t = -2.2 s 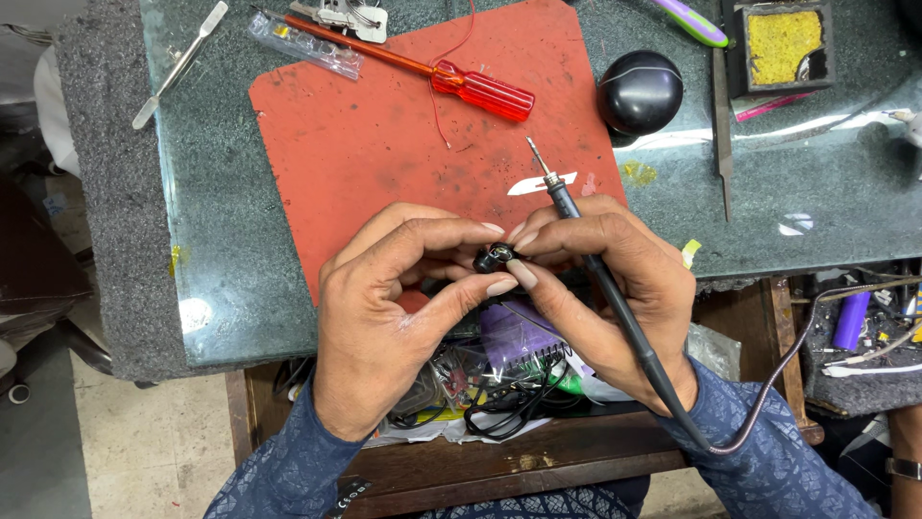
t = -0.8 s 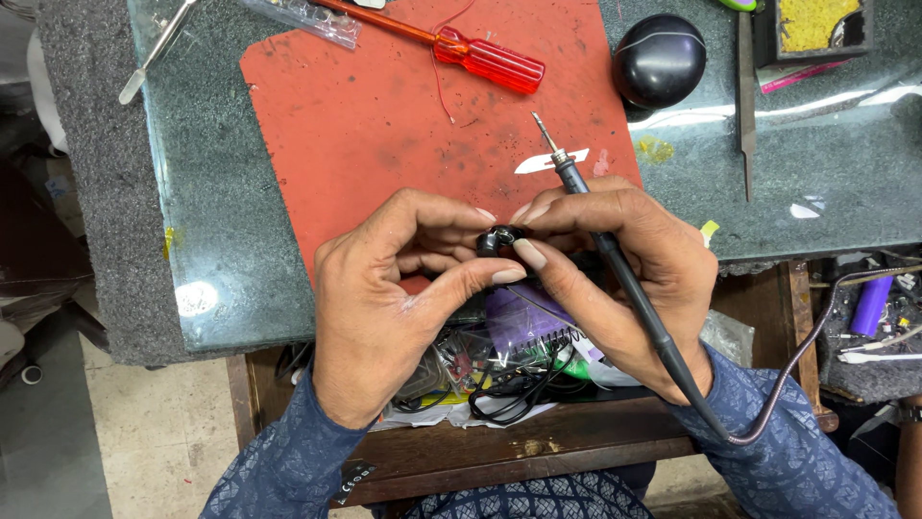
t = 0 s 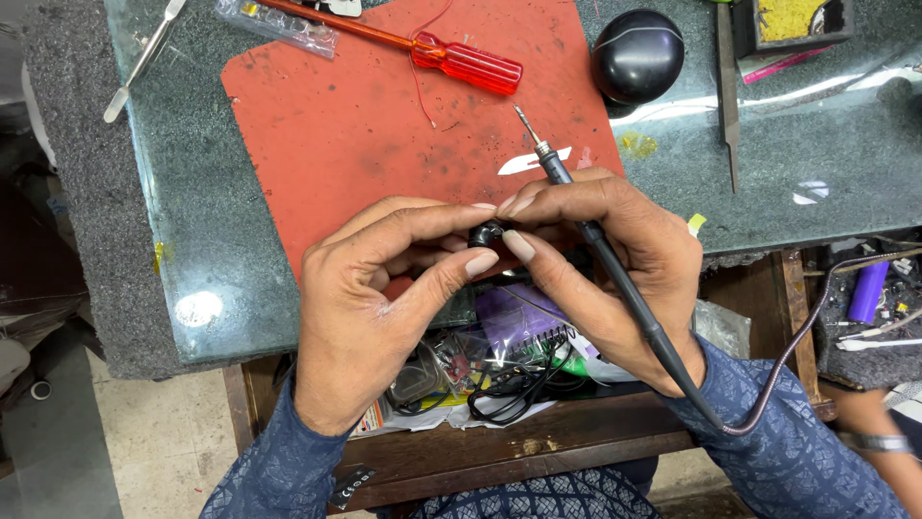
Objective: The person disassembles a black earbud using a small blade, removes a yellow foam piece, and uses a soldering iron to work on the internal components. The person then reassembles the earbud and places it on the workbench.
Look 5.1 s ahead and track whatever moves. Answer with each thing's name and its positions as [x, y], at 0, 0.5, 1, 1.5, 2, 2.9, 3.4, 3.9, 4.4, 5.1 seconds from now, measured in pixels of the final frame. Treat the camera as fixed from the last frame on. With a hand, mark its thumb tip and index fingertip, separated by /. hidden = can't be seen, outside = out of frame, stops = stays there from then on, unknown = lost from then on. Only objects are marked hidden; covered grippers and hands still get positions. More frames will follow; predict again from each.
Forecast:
black earbud: [487, 234] [487, 234] [485, 236] [477, 222] stops
black soldering iron: [608, 259] [609, 260] [607, 261] [634, 258] [628, 316] [633, 303] [632, 304] [631, 304] [630, 304] [632, 267]
left hand: [481, 262]/[482, 211] [480, 264]/[482, 210] [482, 269]/[483, 214] [469, 253]/[469, 202] [470, 246]/[470, 195] [473, 247]/[474, 194] [474, 248]/[474, 196] [470, 248]/[470, 196] [470, 248]/[470, 193] [466, 246]/[463, 190]
right hand: [526, 243]/[531, 212] [527, 243]/[535, 211] [526, 247]/[534, 216] [579, 231]/[588, 160] [559, 275]/[588, 236] [552, 252]/[581, 238] [545, 250]/[574, 236] [544, 251]/[573, 238] [550, 250]/[574, 234] [564, 223]/[562, 197]

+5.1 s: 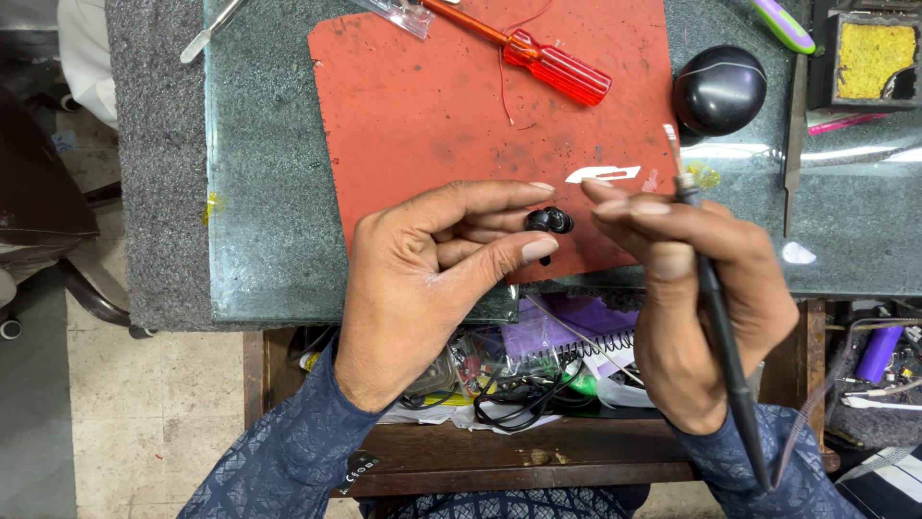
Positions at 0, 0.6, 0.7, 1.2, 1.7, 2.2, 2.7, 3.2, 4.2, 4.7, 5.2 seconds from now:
black earbud: [547, 221] [565, 236] [560, 236] [560, 236] [550, 219] [549, 217] [549, 218] [547, 218] [549, 220] [548, 220] [547, 213]
black soldering iron: [712, 293] [686, 291] [685, 291] [687, 286] [726, 320] [692, 333] [701, 328] [700, 327] [702, 330] [699, 330] [716, 317]
left hand: [535, 248]/[539, 192] [549, 266]/[560, 207] [549, 265]/[558, 209] [551, 265]/[558, 216] [540, 251]/[542, 203] [539, 244]/[544, 196] [539, 246]/[544, 200] [539, 246]/[545, 200] [539, 250]/[546, 204] [539, 248]/[544, 203] [534, 242]/[542, 190]
right hand: [645, 240]/[649, 214] [600, 241]/[615, 227] [599, 242]/[613, 229] [596, 240]/[617, 223] [674, 257]/[684, 205] [608, 269]/[625, 252] [623, 257]/[656, 246] [625, 251]/[653, 250] [624, 255]/[654, 257] [621, 256]/[651, 256] [661, 243]/[693, 239]

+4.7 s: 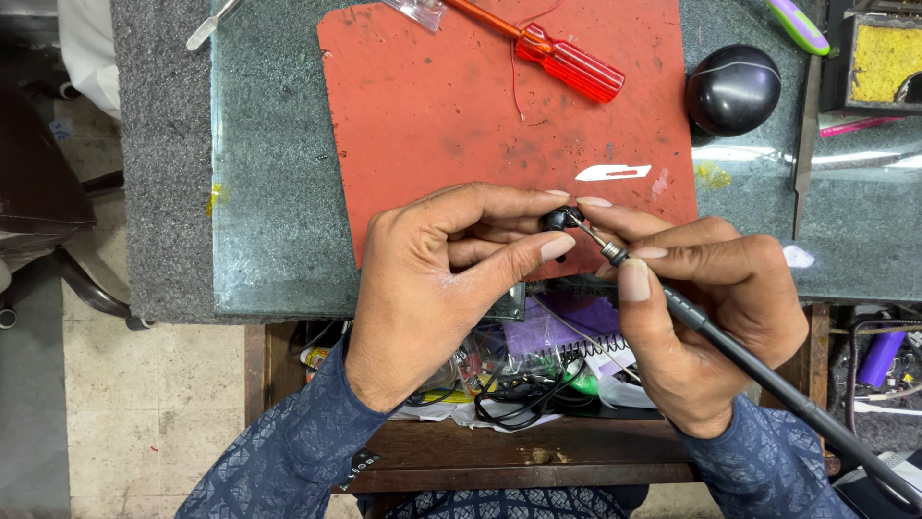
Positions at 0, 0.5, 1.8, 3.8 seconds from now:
black earbud: [560, 218] [559, 210] [548, 220] [563, 178]
black soldering iron: [713, 333] [731, 321] outside hidden
left hand: [550, 246]/[556, 200] [545, 240]/[554, 186] [534, 229]/[550, 175] [538, 193]/[545, 176]
right hand: [634, 256]/[665, 257] [676, 244]/[709, 240] outside unknown

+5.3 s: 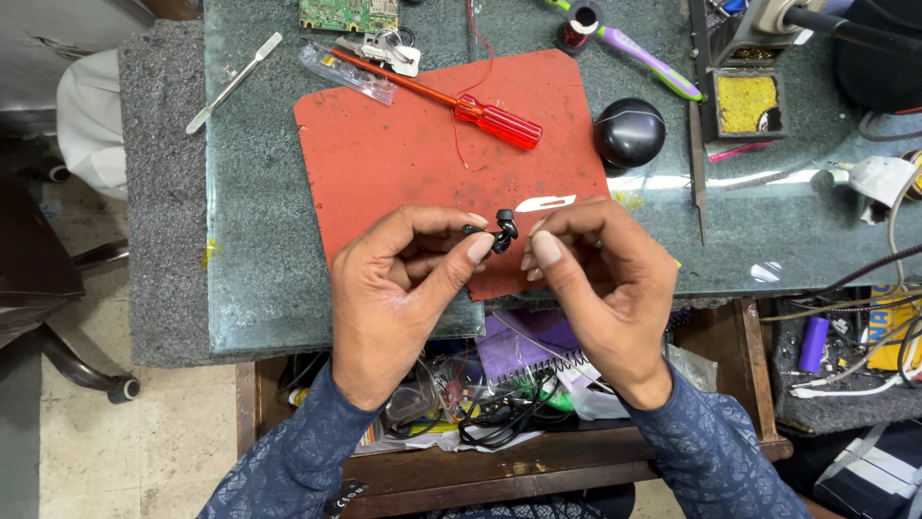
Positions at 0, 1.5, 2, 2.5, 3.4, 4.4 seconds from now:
black earbud: [501, 234] [398, 190] stops
small clear plastic bag: [347, 74] [347, 74] [332, 62] [350, 114] [531, 428] [519, 461]
left hand: [477, 245]/[473, 227] [248, 261]/[184, 232] unknown
right hand: [541, 242]/[544, 230] [536, 171]/[530, 148] [381, 93]/[390, 79] [426, 140]/[399, 110] [573, 456]/[593, 451] [549, 496]/[563, 492]

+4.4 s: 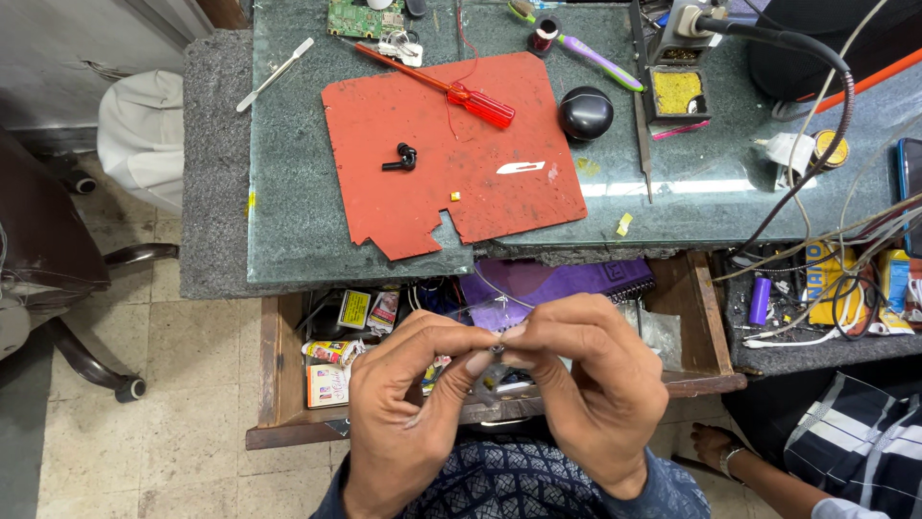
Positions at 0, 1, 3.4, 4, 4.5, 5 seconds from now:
small clear plastic bag: [494, 320] [498, 319] hidden [408, 304] [398, 291] [351, 291]
left hand: [489, 354]/[494, 341] [497, 353]/[493, 328] [394, 302]/[399, 295] [378, 265]/[391, 266] [394, 271]/[419, 265] [357, 280]/[351, 287]

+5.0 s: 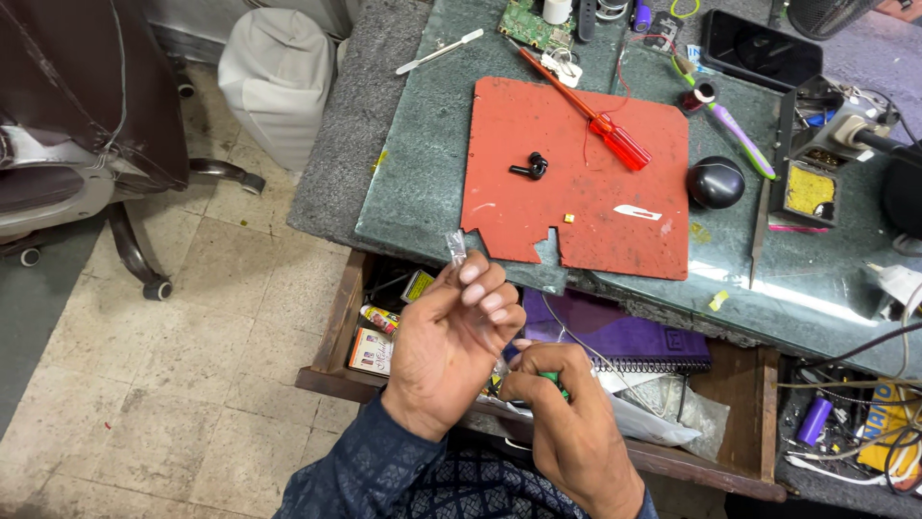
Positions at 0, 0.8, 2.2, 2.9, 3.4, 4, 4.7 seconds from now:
small clear plastic bag: [473, 281] [509, 304] [564, 260] [209, 355] [209, 355] [209, 355] hidden
small yellow foam-like piece: hidden hidden [534, 342] hidden hidden [629, 371] hidden
left hand: [470, 272]/[464, 276] [486, 263]/[514, 278] [515, 283]/[564, 249] [482, 256]/[557, 255] [478, 260]/[571, 246] [484, 265]/[576, 269] [466, 265]/[491, 253]
right hand: [532, 392]/[512, 381] [538, 380]/[562, 346] [587, 307]/[593, 296] [476, 350]/[470, 322] [538, 356]/[537, 328] [612, 375]/[611, 365] outside

